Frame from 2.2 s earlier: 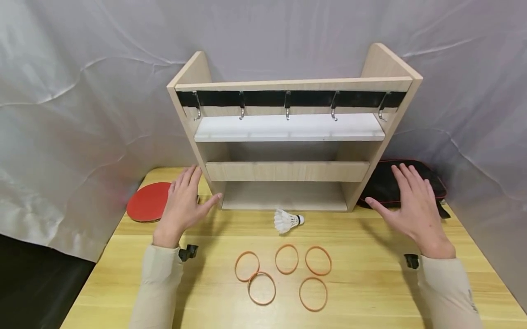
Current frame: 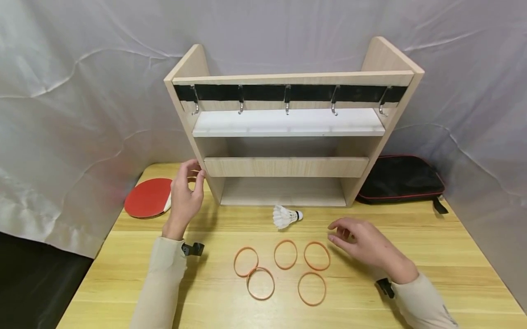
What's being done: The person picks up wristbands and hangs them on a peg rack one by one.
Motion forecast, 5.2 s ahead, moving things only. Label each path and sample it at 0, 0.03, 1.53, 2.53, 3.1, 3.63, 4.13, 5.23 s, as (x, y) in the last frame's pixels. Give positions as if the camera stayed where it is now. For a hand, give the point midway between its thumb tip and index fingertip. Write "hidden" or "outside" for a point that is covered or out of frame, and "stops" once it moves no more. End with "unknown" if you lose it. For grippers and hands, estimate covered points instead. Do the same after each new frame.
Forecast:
orange wristband: (317, 256) (317, 256) (317, 256) (320, 252) (323, 243) (331, 226) (339, 194) (375, 143)
right hand: (330, 235) (330, 236) (325, 248) (326, 241) (330, 234) (342, 218) (355, 196) (399, 148)

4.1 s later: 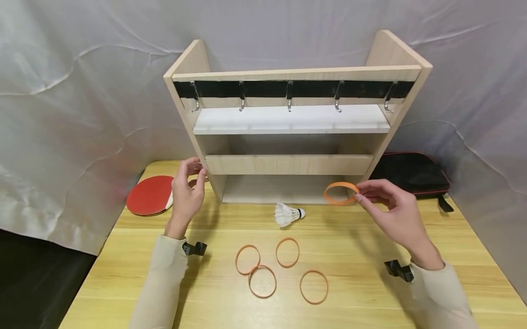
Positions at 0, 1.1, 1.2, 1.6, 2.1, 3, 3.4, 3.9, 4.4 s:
orange wristband: (342, 193) (380, 141) (383, 136) (392, 116) (389, 123) (381, 123) stops
right hand: (359, 195) (405, 146) (408, 142) (416, 125) (409, 132) (396, 143) (380, 163) (354, 189) (339, 203)

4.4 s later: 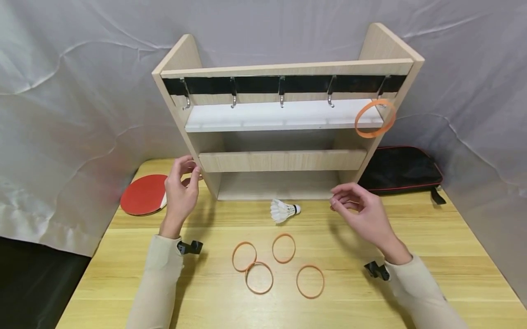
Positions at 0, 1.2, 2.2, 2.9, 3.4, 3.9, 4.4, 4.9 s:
orange wristband: (310, 281) (310, 281) (310, 281) (310, 281) (311, 282) (311, 281) (312, 272) (316, 251)
right hand: (334, 198) (317, 229) (313, 254) (315, 263) (317, 269) (317, 268) (318, 259) (325, 239)

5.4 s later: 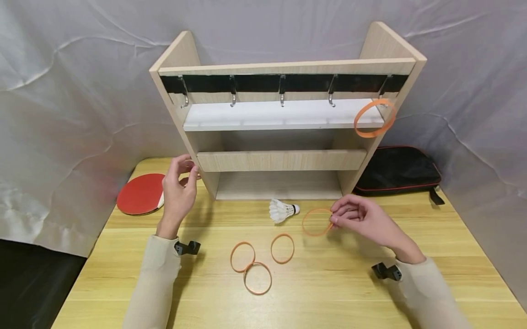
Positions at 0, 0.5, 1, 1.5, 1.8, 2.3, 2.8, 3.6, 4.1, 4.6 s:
orange wristband: (318, 222) (331, 193) (345, 160) (341, 137) (340, 122) (333, 122) (330, 126) (331, 125) (330, 121) (330, 121)
right hand: (335, 216) (350, 192) (366, 166) (364, 145) (359, 133) (350, 137) (341, 148) (340, 149) (338, 168) (307, 208)

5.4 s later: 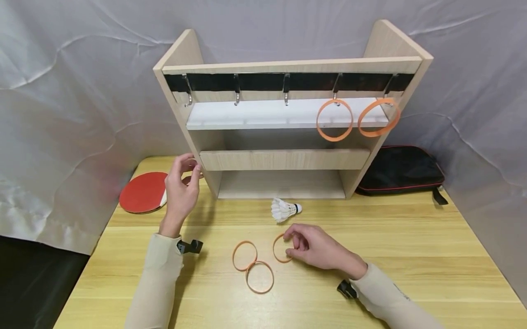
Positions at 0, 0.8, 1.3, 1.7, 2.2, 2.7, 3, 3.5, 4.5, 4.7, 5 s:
orange wristband: (284, 248) (288, 252) (289, 256) (285, 258) (286, 234) (281, 209) (285, 195) (289, 166) (292, 111) (290, 118) (286, 118)
right hand: (287, 247) (295, 242) (298, 245) (295, 245) (295, 231) (291, 208) (293, 195) (299, 166) (299, 102) (301, 103) (302, 114)

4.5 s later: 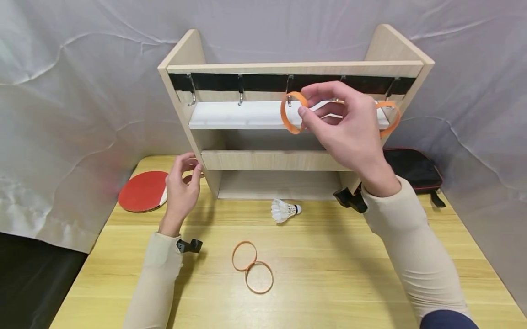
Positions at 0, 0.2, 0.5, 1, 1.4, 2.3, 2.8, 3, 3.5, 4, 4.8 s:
orange wristband: (245, 256) (245, 256) (245, 256) (245, 256) (245, 256) (245, 256) (245, 256) (245, 256) (244, 255) (245, 253) (242, 230)
right hand: (302, 103) (305, 104) (305, 116) (279, 157) (258, 188) (241, 232) (240, 240) (242, 239) (248, 241) (253, 240) (253, 221)

